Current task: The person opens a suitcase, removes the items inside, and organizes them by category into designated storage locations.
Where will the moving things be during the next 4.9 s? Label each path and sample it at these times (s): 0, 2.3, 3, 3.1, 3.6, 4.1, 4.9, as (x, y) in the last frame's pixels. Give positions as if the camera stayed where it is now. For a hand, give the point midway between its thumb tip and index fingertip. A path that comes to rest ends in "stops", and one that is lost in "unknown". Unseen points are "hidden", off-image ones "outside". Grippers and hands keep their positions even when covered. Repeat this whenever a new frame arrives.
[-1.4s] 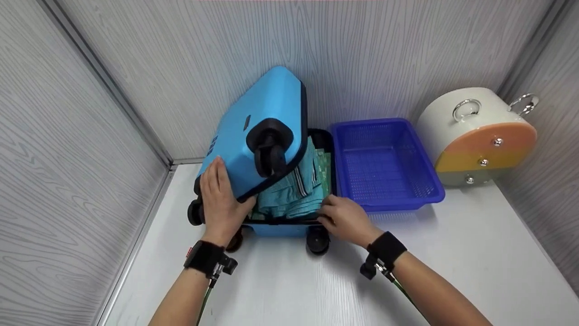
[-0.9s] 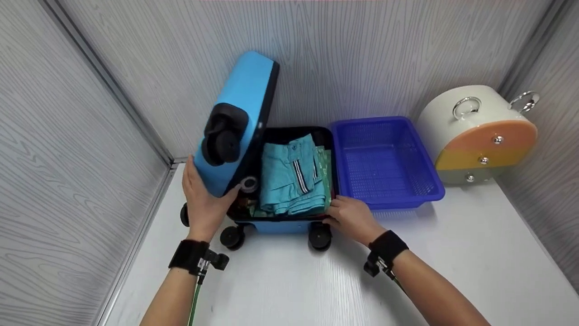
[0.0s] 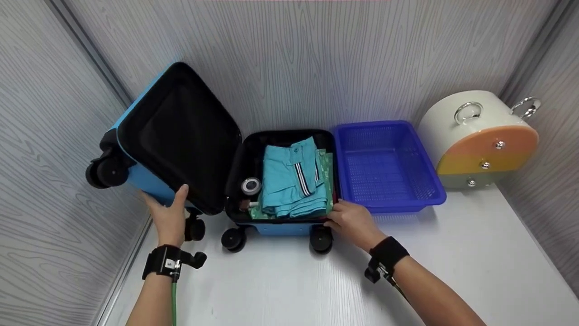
blue suitcase lid: (174, 138) (182, 179) stops
left hand: (157, 182) (173, 180) (259, 171) (260, 174) (259, 179) (263, 180) unknown
right hand: (322, 217) (321, 216) (322, 183) (323, 176) (319, 173) (312, 180) unknown

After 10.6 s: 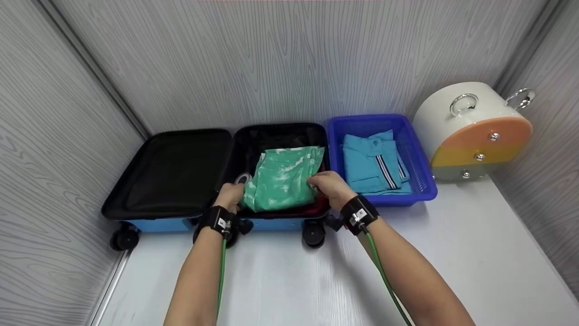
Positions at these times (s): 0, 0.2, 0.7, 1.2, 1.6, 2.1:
left hand: (242, 183) (241, 183) (252, 183) (250, 181) (258, 172) unknown
right hand: (304, 178) (306, 174) (304, 175) (311, 174) (311, 164) unknown

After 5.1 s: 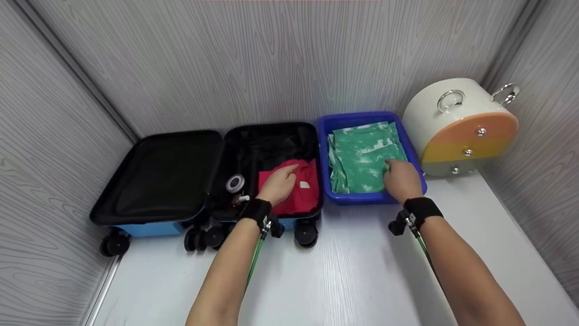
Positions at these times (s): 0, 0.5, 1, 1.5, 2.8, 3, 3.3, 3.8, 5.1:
folded red shirt: (292, 188) (292, 188) (292, 188) (286, 187) (277, 187) (276, 187) (278, 189) (276, 185) (347, 151)
left hand: (292, 164) (267, 184) (258, 203) (256, 194) (249, 184) (249, 185) (254, 189) (253, 180) (320, 153)
right hand: (382, 160) (354, 156) (320, 166) (311, 169) (291, 184) (294, 180) (293, 181) (295, 178) (369, 147)

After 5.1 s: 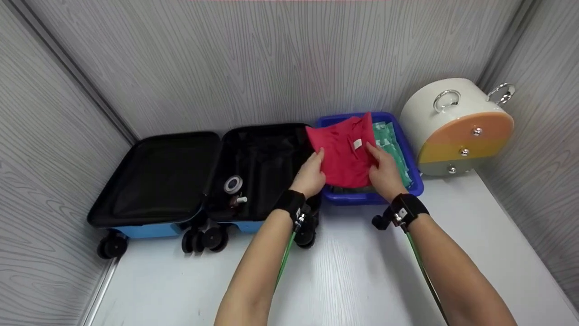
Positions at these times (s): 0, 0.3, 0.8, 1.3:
folded red shirt: (344, 152) (358, 153) (359, 160) (358, 160)
left hand: (317, 154) (332, 156) (335, 163) unknown
right hand: (366, 148) (382, 150) (384, 159) unknown

